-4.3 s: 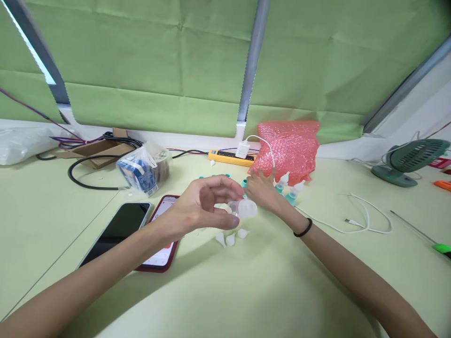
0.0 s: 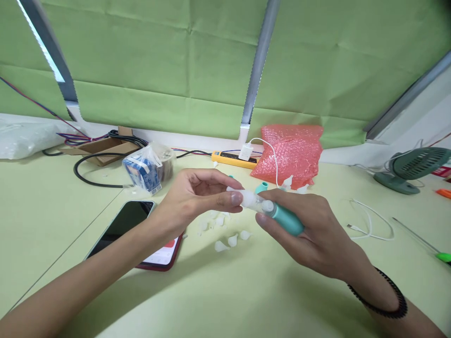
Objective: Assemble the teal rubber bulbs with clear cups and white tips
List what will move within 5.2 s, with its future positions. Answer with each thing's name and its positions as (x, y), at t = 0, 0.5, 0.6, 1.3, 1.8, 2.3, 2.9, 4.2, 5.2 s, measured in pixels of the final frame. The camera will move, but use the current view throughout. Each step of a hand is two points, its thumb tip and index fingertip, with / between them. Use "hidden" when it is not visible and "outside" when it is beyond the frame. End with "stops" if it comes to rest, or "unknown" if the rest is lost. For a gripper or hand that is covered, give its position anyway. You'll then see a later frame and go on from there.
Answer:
teal rubber bulb: (288, 220) (288, 227) (289, 228) (282, 230) (280, 220) (268, 222) (267, 204) stops
clear plastic cup: (262, 205) (261, 212) (262, 213) (256, 217) (255, 210) (265, 207) (273, 193) (269, 196) (269, 196)
white pointed tip: (244, 197) (240, 202) (241, 203) (239, 208) (241, 200) (264, 199) (275, 188) stops
left hand: (242, 198)/(244, 191) (247, 212)/(252, 199) (247, 215)/(252, 201) (243, 219)/(250, 209) (248, 210)/(249, 198) (249, 193)/(260, 191) (243, 195)/(253, 198) (206, 215)/(215, 220) (222, 210)/(234, 205)
right hand: (261, 217)/(257, 213) (261, 223)/(254, 211) (261, 224)/(255, 210) (256, 226)/(249, 217) (253, 219)/(247, 210) (267, 213)/(267, 211) (270, 194)/(272, 190) (247, 222)/(241, 227) (251, 208)/(246, 212)

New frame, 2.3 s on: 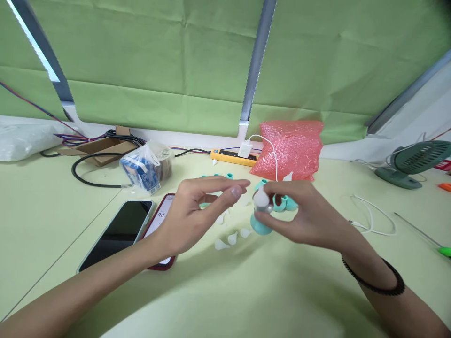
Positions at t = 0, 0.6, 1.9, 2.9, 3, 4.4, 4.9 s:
teal rubber bulb: (261, 223) (264, 202) stops
clear plastic cup: (263, 206) (271, 191) (267, 194) stops
white pointed tip: (261, 197) (273, 185) stops
clear plastic cup: hidden hidden hidden (224, 207) (233, 199) (238, 193) (237, 195)
left hand: (242, 193)/(254, 190) (237, 194)/(248, 197) (203, 214)/(212, 219) (219, 209)/(231, 204) (233, 206)/(239, 192) (234, 199)/(236, 179) (233, 199)/(237, 174)
right hand: (263, 212)/(263, 211) (268, 192)/(270, 188) (245, 221)/(239, 226) (248, 207)/(242, 211) (254, 201)/(250, 202) (257, 203)/(255, 191) (254, 207)/(258, 194)

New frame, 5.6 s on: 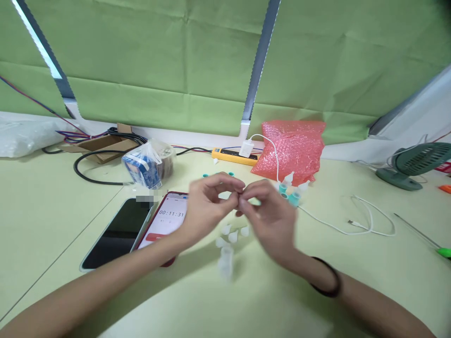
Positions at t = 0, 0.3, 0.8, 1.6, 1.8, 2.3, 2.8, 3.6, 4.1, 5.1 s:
clear plastic cup: (225, 263) (225, 263) (225, 263) (162, 286) (196, 271) (239, 214) (241, 213) (238, 212) (219, 180) (239, 201)
teal rubber bulb: (202, 193) (202, 193) (202, 193) (202, 193) (202, 193) (202, 193) (202, 193) (202, 193) (202, 193) (252, 194)
left hand: (238, 201)/(242, 196) (222, 200)/(229, 192) (206, 177)/(211, 164) (165, 201)/(174, 210) (159, 209)/(169, 216) (229, 220)/(244, 207) (241, 217)/(247, 211) (236, 214)/(242, 215) (218, 185)/(222, 176) (241, 208)/(249, 196)
right hand: (239, 206)/(242, 205) (231, 204)/(228, 207) (181, 320)/(169, 274) (171, 292)/(163, 291) (196, 282)/(188, 284) (234, 197)/(227, 198) (239, 196)/(232, 198) (241, 207)/(228, 210) (246, 188)/(241, 173) (238, 210)/(237, 184)

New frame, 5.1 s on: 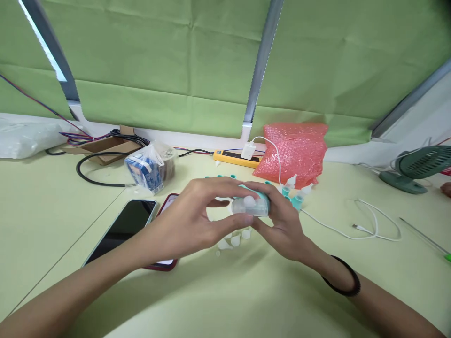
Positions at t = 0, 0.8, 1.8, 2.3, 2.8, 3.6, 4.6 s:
clear plastic cup: (248, 206) (253, 209) (249, 216) (250, 196) (249, 203) (253, 215) (260, 219)
teal rubber bulb: (259, 198) (293, 226) (278, 225) (271, 206) (268, 214) (288, 220) (298, 237)
white pointed tip: (229, 233) (229, 233) (229, 233) (229, 233) (230, 227) (234, 210) (237, 213)
left hand: (252, 214)/(259, 201) (254, 224)/(261, 201) (257, 229)/(261, 213) (231, 221)/(237, 209) (223, 232)/(234, 239) (239, 220)/(234, 215) (242, 228)/(255, 211)
right hand: (246, 215)/(245, 188) (266, 227)/(275, 210) (251, 231)/(252, 222) (253, 206)/(252, 205) (253, 217)/(250, 215) (269, 229)/(264, 218) (273, 238)/(269, 216)

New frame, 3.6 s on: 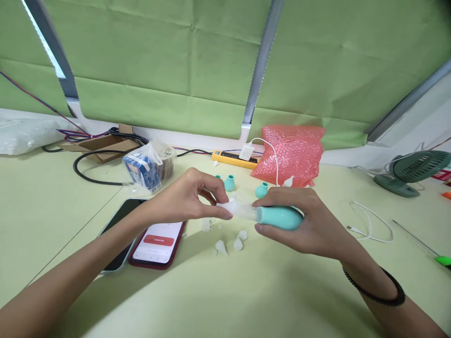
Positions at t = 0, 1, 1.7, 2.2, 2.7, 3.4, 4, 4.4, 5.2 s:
clear plastic cup: (247, 212) (252, 216) (246, 222) (254, 206) (262, 185) (257, 185) stops
teal rubber bulb: (280, 218) (288, 233) (277, 238) (277, 217) (255, 194) (251, 193) stops
white pointed tip: (228, 207) (231, 210) (227, 217) (240, 196) (268, 175) (261, 180) (257, 181) stops
left hand: (233, 217)/(228, 212) (234, 223)/(247, 207) (232, 228)/(245, 222) (241, 211)/(247, 193) (238, 222)/(249, 203) (209, 263)/(248, 253) (208, 208)/(220, 201) (213, 222)/(209, 220) (212, 217)/(210, 224)
right hand: (261, 226)/(257, 215) (264, 234)/(261, 213) (256, 237)/(253, 216) (255, 221)/(252, 206) (259, 188)/(261, 186) (259, 183)/(256, 173) (255, 186)/(253, 173) (227, 218)/(223, 214) (247, 208)/(235, 208)

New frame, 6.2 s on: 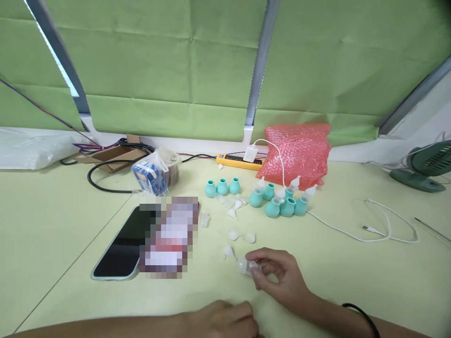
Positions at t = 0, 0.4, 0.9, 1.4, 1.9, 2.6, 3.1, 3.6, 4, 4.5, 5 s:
clear plastic cup: (248, 268) (248, 250) (242, 259) (248, 259) (247, 256) (243, 253) (242, 257) (241, 257) (242, 258) (238, 249) (233, 234)
left hand: outside (239, 269)/(246, 270) (241, 259)/(244, 255) (244, 260)/(250, 253) (239, 257)/(252, 247) (243, 258)/(248, 245) (243, 259)/(247, 250) (243, 260)/(250, 252) (242, 261)/(248, 254) (239, 253)/(246, 242) (234, 242)/(239, 225)
right hand: (249, 263)/(245, 258) (249, 250)/(247, 246) (242, 267)/(243, 256) (246, 267)/(246, 255) (249, 257)/(248, 254) (247, 251)/(247, 251) (246, 255)/(246, 252) (245, 259)/(246, 253) (244, 261)/(243, 256) (281, 208)/(283, 204) (289, 208)/(291, 208)

